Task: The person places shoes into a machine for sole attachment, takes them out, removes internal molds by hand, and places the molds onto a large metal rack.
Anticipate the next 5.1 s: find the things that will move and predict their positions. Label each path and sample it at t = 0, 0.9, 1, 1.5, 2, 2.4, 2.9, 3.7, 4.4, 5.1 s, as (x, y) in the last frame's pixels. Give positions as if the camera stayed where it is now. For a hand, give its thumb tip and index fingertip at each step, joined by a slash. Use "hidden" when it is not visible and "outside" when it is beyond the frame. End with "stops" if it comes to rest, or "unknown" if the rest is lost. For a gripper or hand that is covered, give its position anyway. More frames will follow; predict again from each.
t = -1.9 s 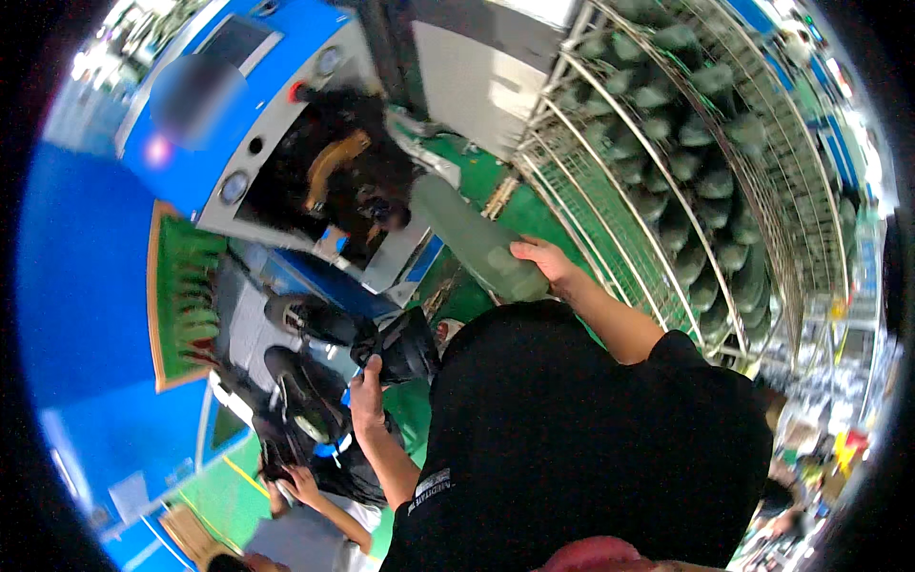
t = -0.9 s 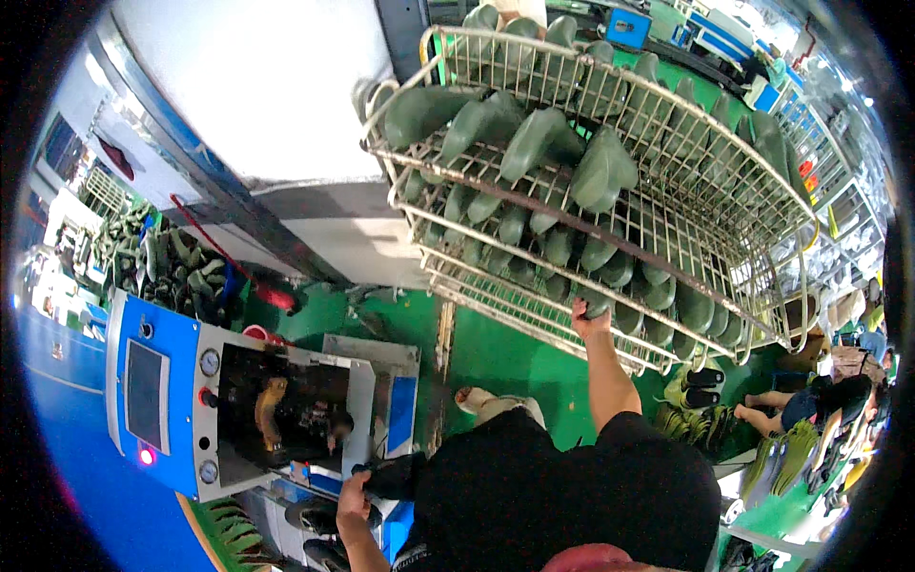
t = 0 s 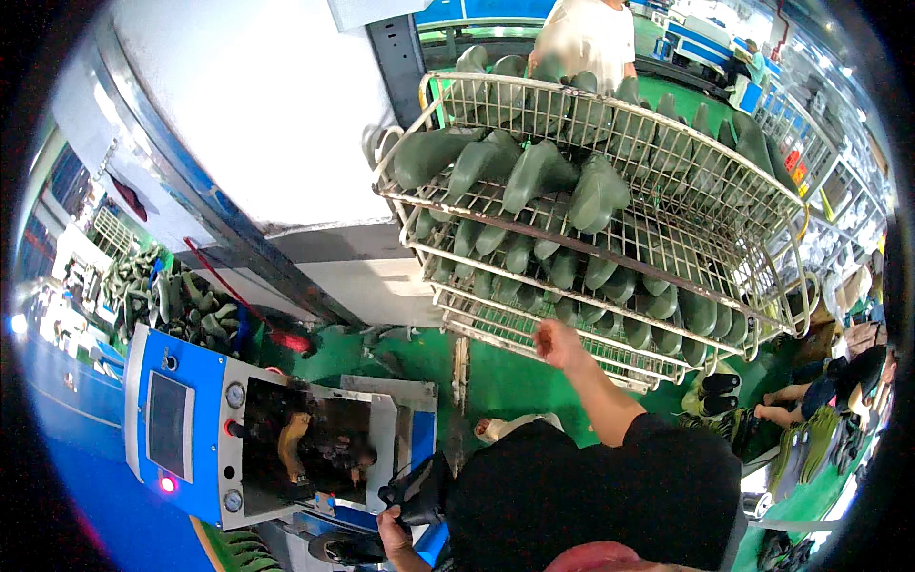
black sneaker: (420, 490) (412, 489) (418, 482) (413, 480) (417, 482) (415, 487) (417, 481) (384, 491) outside (352, 564)
black sneaker: (347, 549) (347, 549) (347, 549) (347, 549) (347, 549) (347, 549) (347, 549) (347, 549) (347, 549) (343, 526)
green shoe mold: (598, 193) (633, 210) (626, 211) (576, 213) (581, 212) (611, 203) (612, 193) (596, 188) (597, 198) (597, 198)
left hand: (392, 511)/(397, 506) (385, 502)/(385, 503) (391, 495)/(389, 495) (387, 483)/(391, 485) (391, 485)/(395, 485) (393, 487)/(397, 486) (397, 485)/(398, 484) (353, 531)/(344, 521) outside (393, 523)/(377, 513)
right hand: (550, 313)/(543, 322) (595, 267)/(598, 224) (575, 273)/(574, 239) (520, 274)/(533, 243) (524, 278)/(535, 254) (589, 233)/(595, 199) (594, 214)/(611, 192) (580, 209)/(611, 189) (540, 214)/(583, 197) (446, 396)/(433, 380)

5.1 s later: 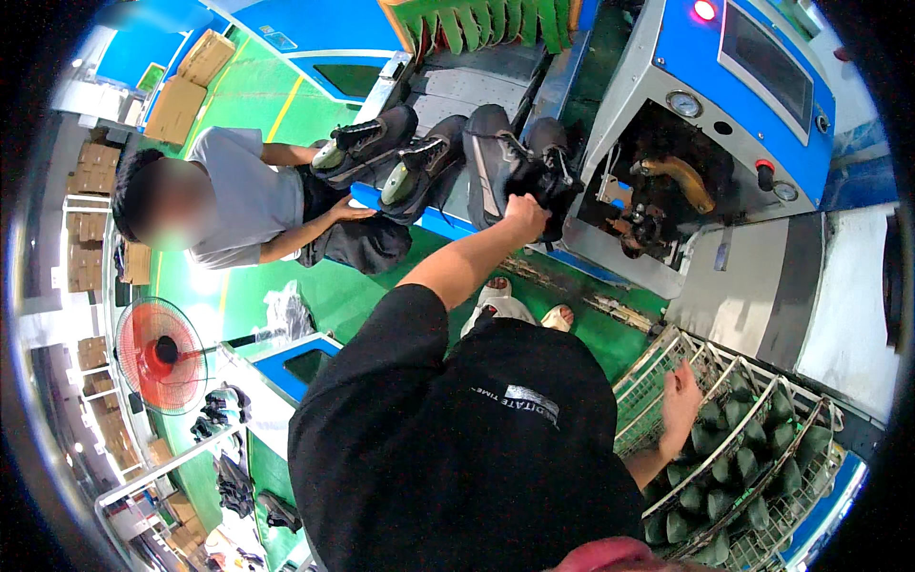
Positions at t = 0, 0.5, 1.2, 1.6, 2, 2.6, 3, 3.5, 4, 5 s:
black sneaker: (493, 162) (489, 169) (299, 435) (274, 504) (274, 504) hidden hidden hidden hidden hidden
black sneaker: (549, 172) (537, 193) (313, 409) (289, 479) (289, 479) hidden hidden hidden hidden hidden
black and grey sneaker: (366, 146) (366, 146) (366, 146) (366, 146) (366, 146) (366, 146) (390, 134) (414, 180) (562, 261) (633, 437)
green shoe mold: (332, 154) (332, 154) (332, 154) (332, 154) (332, 154) hidden hidden hidden hidden (664, 350)
left hand: (534, 227)/(547, 210) (503, 258)/(506, 232) (346, 447)/(330, 442) (341, 409)/(334, 412) (356, 189)/(344, 178) (413, 194)/(408, 172) (417, 170)/(403, 151) (375, 170)/(387, 172) (463, 200)/(469, 196) (672, 388)/(661, 375)
right hand: (672, 374)/(685, 362) (656, 355)/(670, 339) (604, 282)/(589, 268) (560, 281)/(549, 265) (592, 328)/(595, 310) (539, 421)/(542, 423) (530, 363)/(531, 364) (562, 344)/(583, 333) (567, 332)/(622, 343) (666, 413)/(664, 393)

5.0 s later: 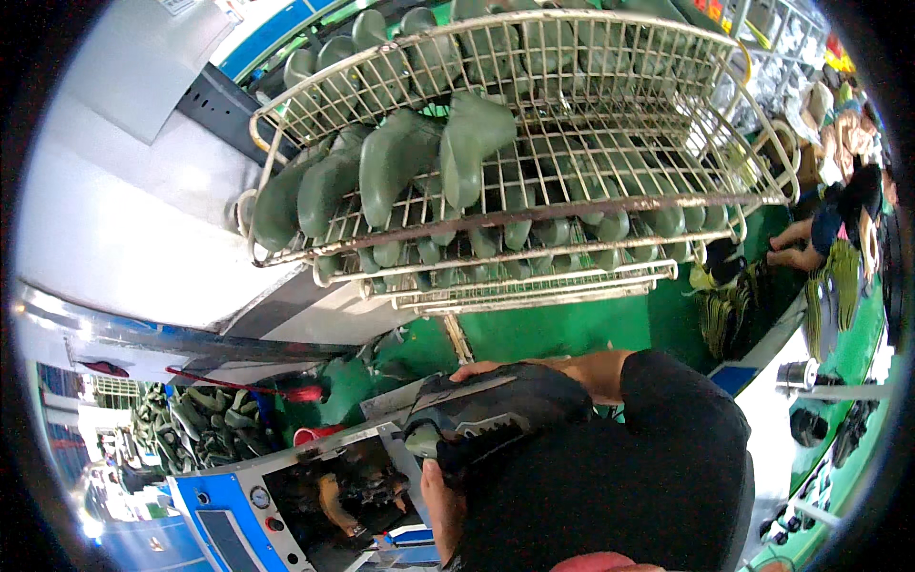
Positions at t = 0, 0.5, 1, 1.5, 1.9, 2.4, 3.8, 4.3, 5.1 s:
black and grey sneaker: (496, 412) (491, 407) (461, 438) (399, 486) (363, 513) (372, 515) (406, 527) (491, 504) (467, 500)
green shoe mold: (423, 439) (434, 438) (418, 459) (380, 503) (350, 528) hidden (369, 513) (369, 513) (558, 375)
left hand: (427, 457)/(435, 447) (450, 450)/(456, 458) (456, 484)/(458, 481) (447, 494)/(449, 485) (403, 497)/(405, 484) (408, 485)/(406, 476) (402, 544)/(419, 511) (452, 515)/(475, 495) (454, 525)/(458, 511)
right hand: (456, 382)/(448, 393) (464, 376)/(457, 383) (438, 398)/(442, 407) (380, 448)/(372, 438) (344, 496)/(314, 468) (370, 515)/(328, 500) (440, 533)/(405, 542) (420, 522)/(399, 468) (604, 365)/(580, 377)

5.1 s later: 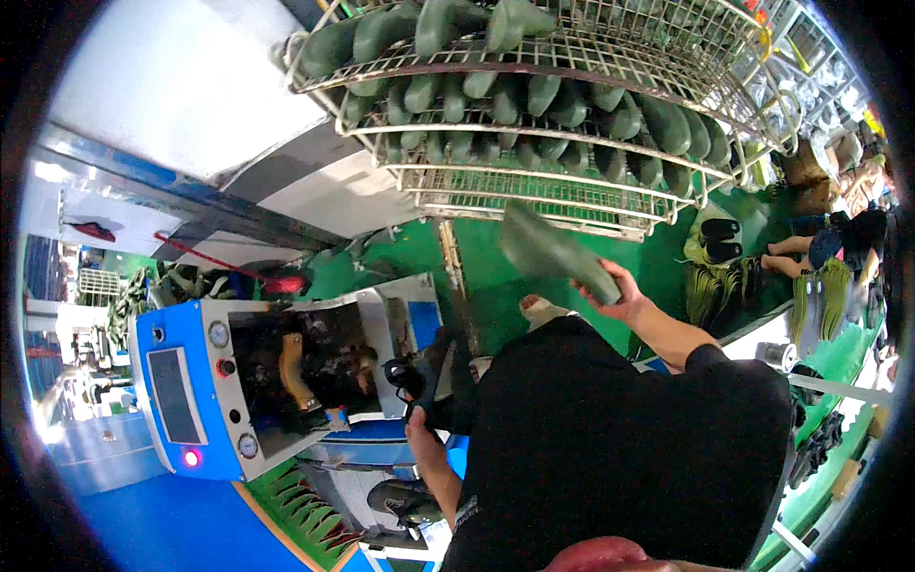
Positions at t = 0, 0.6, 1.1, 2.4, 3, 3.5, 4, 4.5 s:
black and grey sneaker: (436, 383) (478, 357) (400, 484) hidden hidden hidden hidden hidden
black and grey sneaker: (406, 502) (406, 502) (406, 502) (410, 511) (342, 414) (412, 327) (431, 332) (425, 326)
green shoe mold: (555, 255) (603, 164) hidden hidden hidden hidden hidden hidden
left hand: (417, 410)/(423, 397) (454, 364)/(435, 367) (425, 529)/(404, 524) (407, 531)/(404, 510) (361, 441)/(377, 426) (383, 372)/(375, 372) (399, 377)/(379, 365) (398, 371)/(384, 363)
right hand: (600, 259)/(575, 268) (611, 171)/(591, 168) (539, 222)/(536, 235) (398, 431)/(363, 431) (362, 412)/(275, 399) (387, 293)/(378, 297) (422, 318)/(398, 310) (422, 295)/(403, 301)

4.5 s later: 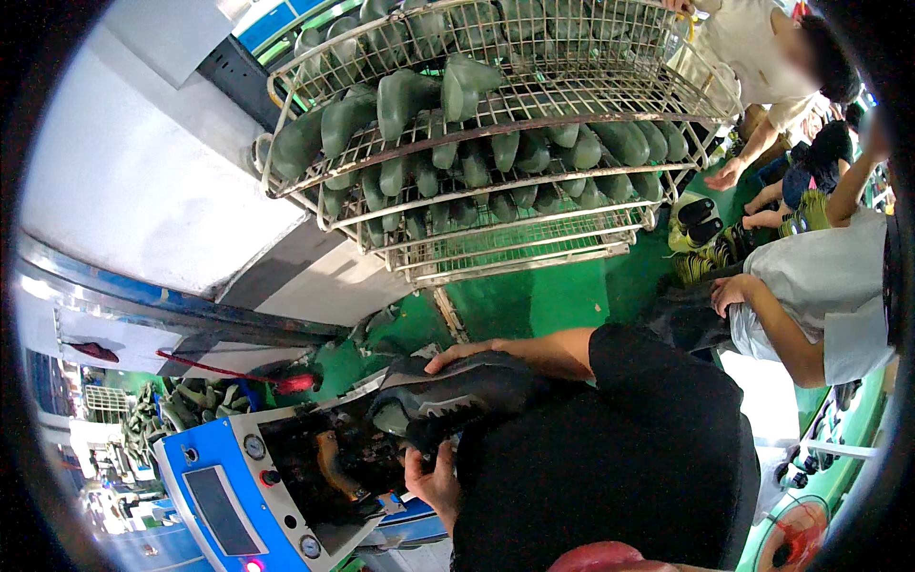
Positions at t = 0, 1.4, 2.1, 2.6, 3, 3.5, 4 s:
black and grey sneaker: (455, 396) (433, 394) (385, 426) (372, 445) (370, 456) (369, 464) (380, 462)
left hand: (442, 445)/(426, 441) (454, 451)/(462, 452) (411, 435)/(410, 418) (425, 453)/(428, 442) (445, 486)/(447, 473) (432, 495)/(437, 485) (305, 449)/(308, 458)
right hand: (445, 369)/(426, 379) (406, 374)/(396, 370) (373, 458)/(327, 454) (365, 464)/(323, 461) (372, 474)/(334, 470) (379, 482)/(336, 477) (373, 478)/(335, 448)

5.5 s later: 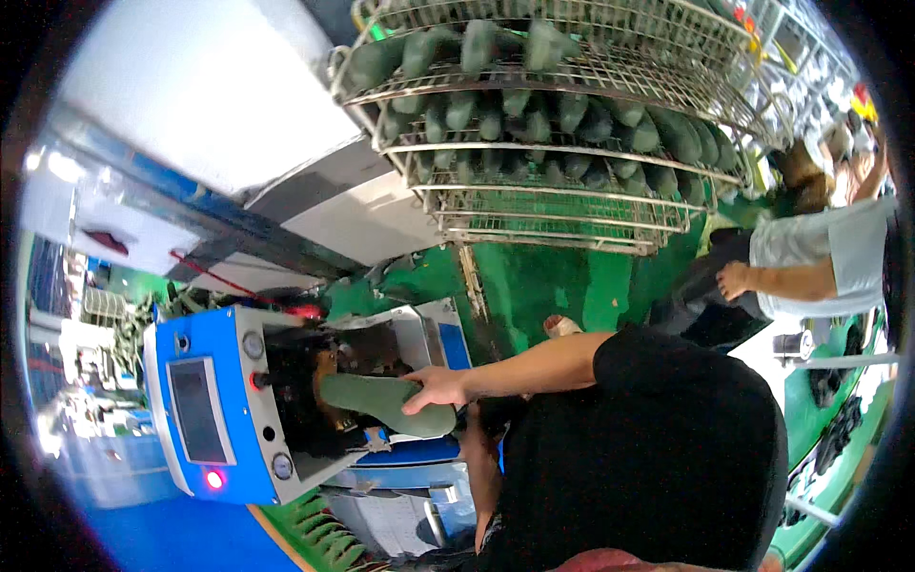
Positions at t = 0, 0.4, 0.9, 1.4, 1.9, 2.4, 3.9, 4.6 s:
black and grey sneaker: (449, 561) (449, 561) (449, 561) (449, 561) (449, 561) outside (813, 441) hidden
black and grey sneaker: (493, 422) (479, 387) (518, 338) (500, 379) (461, 506) (442, 540) (801, 449) hidden
green shoe mold: (386, 403) (589, 271) (661, 212) hidden hidden hidden hidden hidden
left hand: (468, 415)/(471, 409) (462, 393)/(467, 402) (502, 332)/(504, 335) (491, 382)/(496, 384) (481, 540)/(483, 536) (470, 530)/(474, 537) (662, 441)/(672, 435) (537, 481)/(540, 485)
right hand: (408, 413)/(398, 388) (617, 265)/(598, 272) (677, 230)/(660, 222) (674, 178)/(663, 176) (554, 238)/(567, 251) (489, 340)/(492, 336) (486, 312)/(489, 305) (532, 317)/(532, 313)

